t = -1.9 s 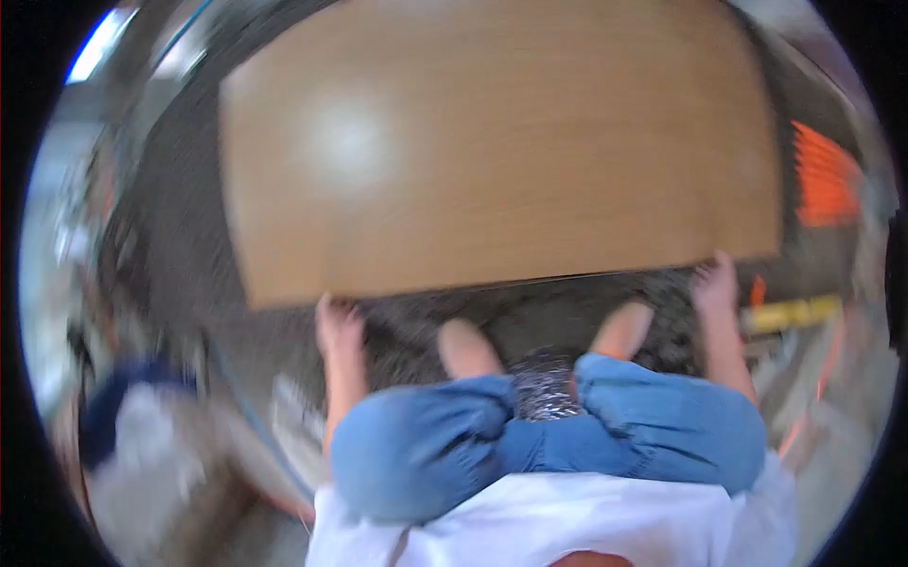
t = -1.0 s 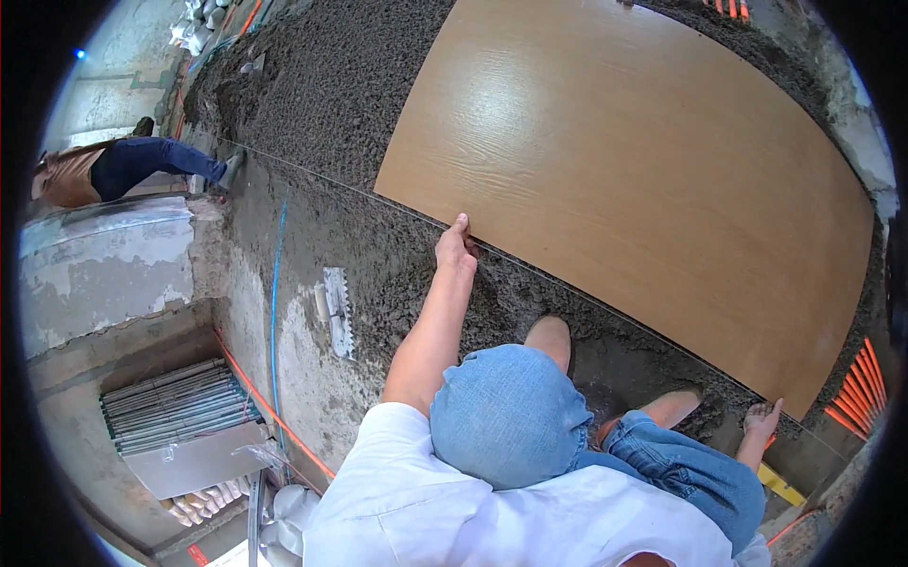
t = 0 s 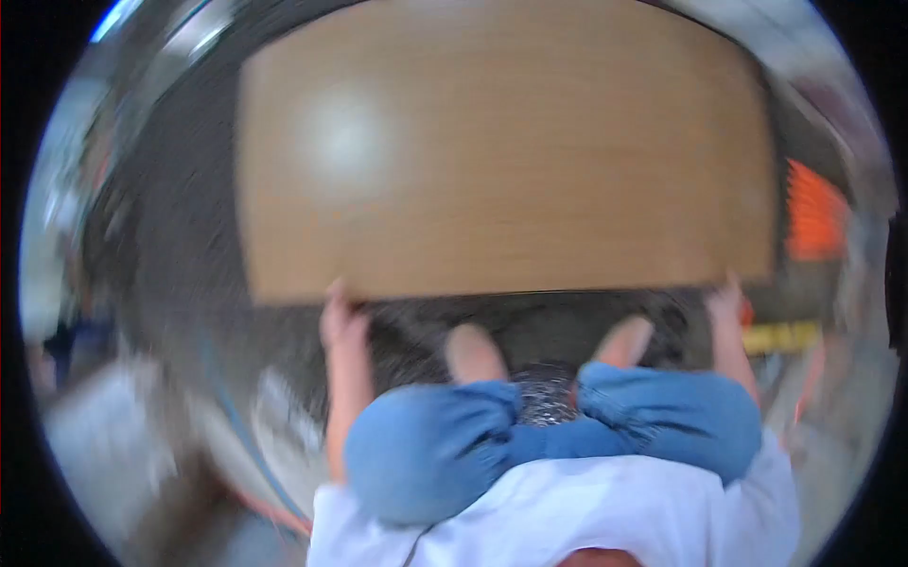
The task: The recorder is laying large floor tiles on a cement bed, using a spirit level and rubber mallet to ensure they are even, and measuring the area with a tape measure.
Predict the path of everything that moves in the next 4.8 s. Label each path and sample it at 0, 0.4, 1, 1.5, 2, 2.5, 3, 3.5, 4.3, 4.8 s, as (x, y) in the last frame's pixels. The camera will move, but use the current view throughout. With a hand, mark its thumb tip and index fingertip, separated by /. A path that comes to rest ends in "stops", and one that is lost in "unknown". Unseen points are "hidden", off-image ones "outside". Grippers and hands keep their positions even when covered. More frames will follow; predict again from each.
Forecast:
large wood-look floor tile: (511, 142) (584, 140) (592, 145) (507, 133) stops
rubber mallet with wooden handle: hidden (771, 367) (771, 367) (771, 367) (783, 376) (782, 278) (766, 267) (727, 286) (440, 130) (361, 177)
left hand: (341, 282)/(346, 276) (312, 278)/(323, 278) (308, 272)/(322, 276) (362, 244)/(349, 229) (588, 218)/(600, 177) (587, 212)/(601, 172) (585, 210)/(598, 171) (582, 219)/(590, 178) (483, 219)/(453, 180) (483, 223)/(467, 199)
right hand: (731, 272)/(724, 268) (730, 269)/(724, 275) (726, 275)/(717, 281) (737, 374)/(732, 384) (748, 379)/(740, 384) (756, 268)/(735, 272) (737, 254)/(718, 266) (694, 277)/(682, 300) (449, 116)/(474, 148) (355, 154)/(379, 180)

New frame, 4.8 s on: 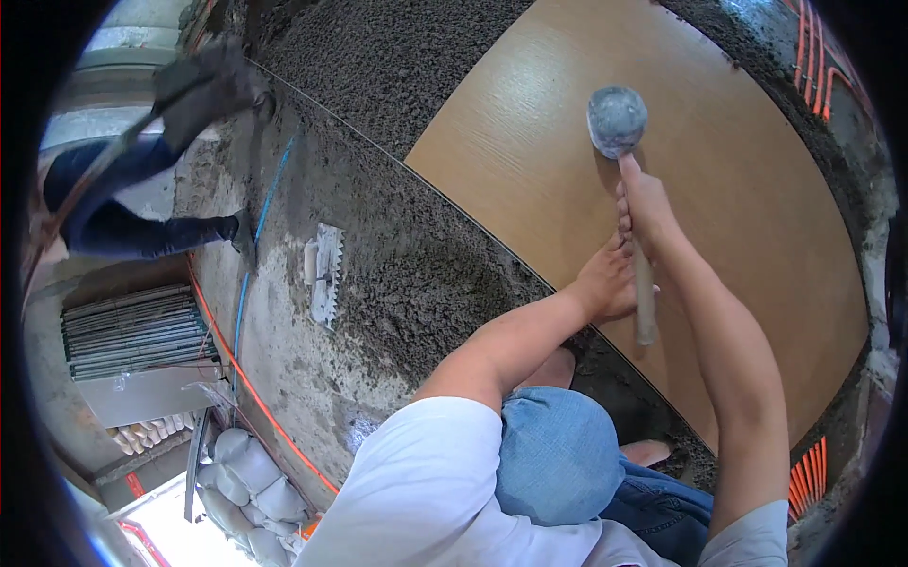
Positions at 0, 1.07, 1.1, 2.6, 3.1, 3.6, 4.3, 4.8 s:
rubber mallet with wooden handle: (629, 173) (827, 107) (825, 108) (838, 133) (746, 390) (753, 443) (786, 445) (789, 427)
right hand: (631, 146)/(625, 183) (823, 104)/(822, 111) (822, 106)/(819, 113) (837, 172)/(829, 177) (748, 387)/(727, 389) (748, 421)/(722, 422) (792, 435)/(770, 424) (795, 427)/(771, 405)

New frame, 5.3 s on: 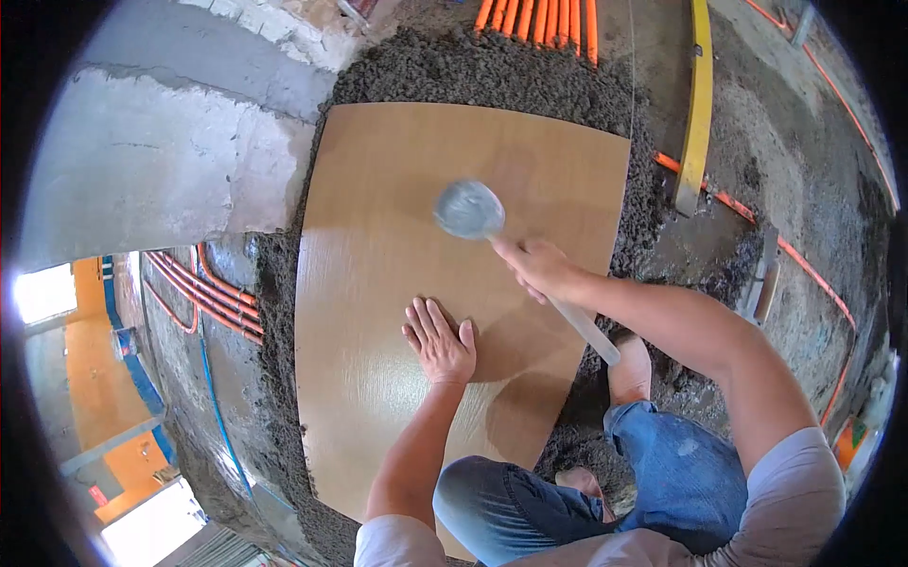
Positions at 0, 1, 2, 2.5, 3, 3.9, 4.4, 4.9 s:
rubber mallet with wooden handle: (514, 254) (508, 238) (579, 262) (505, 180) (494, 201) (570, 275) (535, 326) (480, 400)
right hand: (498, 243)/(518, 269) (497, 225)/(509, 260) (576, 258)/(583, 285) (495, 162)/(514, 190) (494, 193)/(514, 221) (561, 272)/(581, 291) (513, 325)/(543, 328) (463, 401)/(485, 398)

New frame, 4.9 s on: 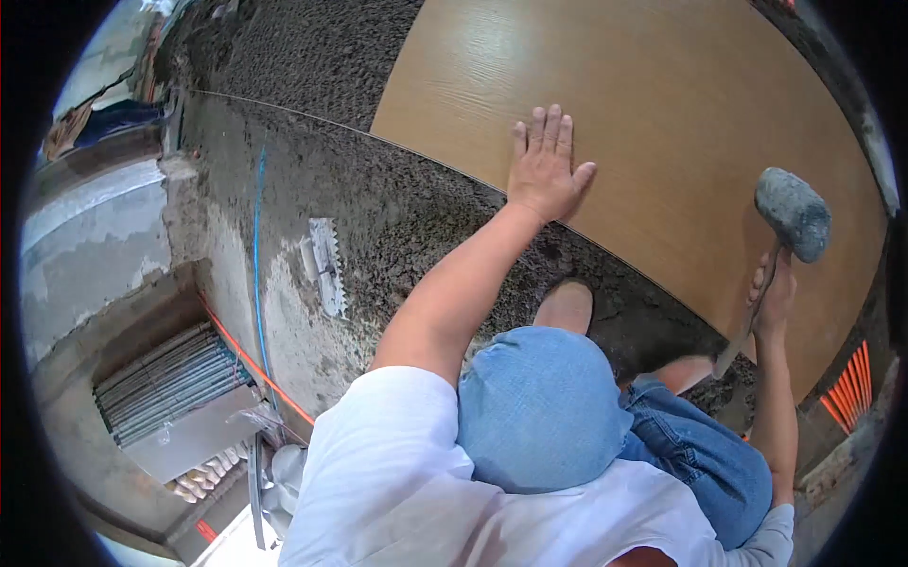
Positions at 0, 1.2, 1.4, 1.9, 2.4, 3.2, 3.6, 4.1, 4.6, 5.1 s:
rubber mallet with wooden handle: (773, 264) (734, 215) (753, 192) (738, 201) (770, 131) (799, 287) (803, 326) (845, 338) (851, 336) (830, 347)
left hand: (590, 165)/(561, 115) (434, 74)/(396, 77) (431, 73)/(395, 75) (433, 74)/(397, 75) (615, 115)/(590, 70) (662, 166)/(677, 124) (663, 169)/(675, 122) (775, 258)/(798, 234) unknown
right hand: (784, 250)/(764, 262) (744, 205)/(730, 228) (752, 189)/(736, 207) (745, 189)/(731, 211) (782, 111)/(764, 130) (801, 253)/(778, 267) (808, 301)/(783, 307) (850, 313)/(829, 316) (853, 319)/(831, 315) (829, 328)/(808, 333)

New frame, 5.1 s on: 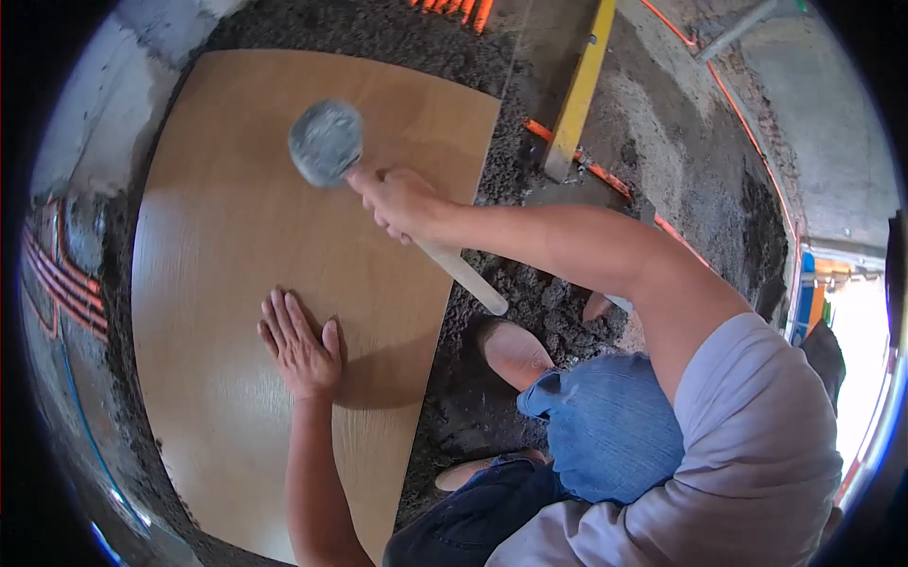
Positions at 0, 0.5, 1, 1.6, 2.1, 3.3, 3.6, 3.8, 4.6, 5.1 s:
rubber mallet with wooden handle: (373, 191) (415, 262) (368, 265) stops
yellow spirit level: (587, 77) (587, 77) (587, 77) (588, 75) (691, 6) (375, 445) (220, 264) (247, 134) (375, 186) (181, 327)
left hand: (333, 320)/(290, 293) (353, 440)/(313, 423) (412, 514)/(422, 502) (354, 520)/(350, 492) (425, 390)/(399, 335) outside (292, 377)/(252, 361) (186, 330)/(155, 329) (184, 398)/(166, 401) (519, 459)/(520, 434)
right hand: (357, 180)/(384, 211) (393, 233)/(423, 257) (439, 198)/(451, 188) (553, 129)/(549, 138) (664, 96)/(649, 95) (549, 332)/(516, 326) (475, 303)/(439, 277) (496, 286)/(462, 259) (614, 321)/(593, 290) (448, 393)/(418, 365)

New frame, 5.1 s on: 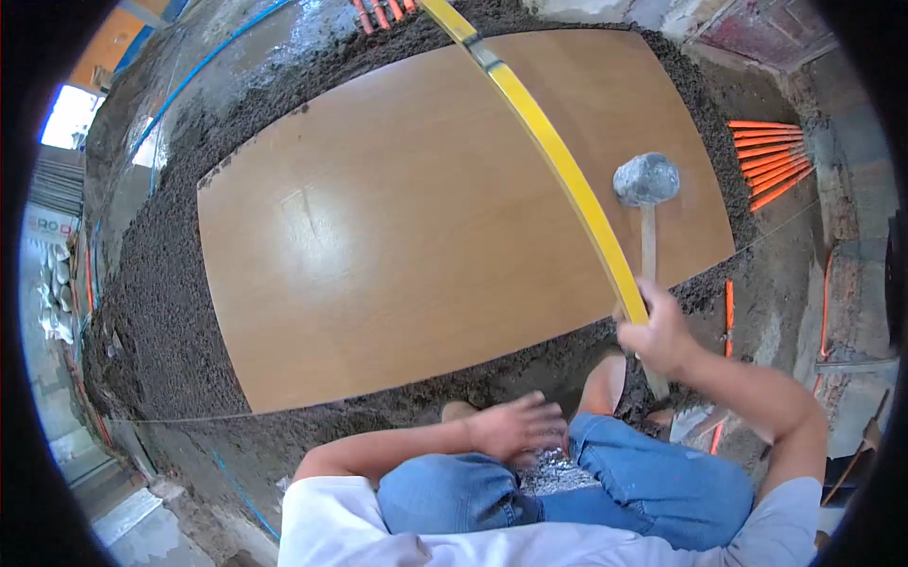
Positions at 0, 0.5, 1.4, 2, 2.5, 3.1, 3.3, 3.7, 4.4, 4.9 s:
rubber mallet with wooden handle: (648, 227) (648, 227) (648, 227) (648, 227) (648, 227) (648, 227) (648, 227) (642, 234) (558, 149) (556, 154)
yellow spirit level: (518, 96) (540, 81) (511, 94) (458, 184) (435, 201) (436, 201) (433, 205) stops
left hand: (527, 455)/(559, 434) (477, 244)/(474, 200) (534, 304)/(560, 270) (474, 447)/(496, 458) (454, 452)/(486, 474) (445, 396)/(462, 385) (396, 233)/(383, 223) (408, 102)/(385, 114) (401, 108)/(386, 117) (406, 108)/(390, 120)
right hand: (626, 327)/(623, 297) (637, 325)/(635, 305) (618, 328)/(618, 297) (527, 373)/(531, 359) (492, 369)/(505, 355) (503, 394)/(532, 374) (615, 305)/(622, 300) (638, 228)/(641, 233) (563, 139)/(557, 162) (557, 146)/(552, 168)

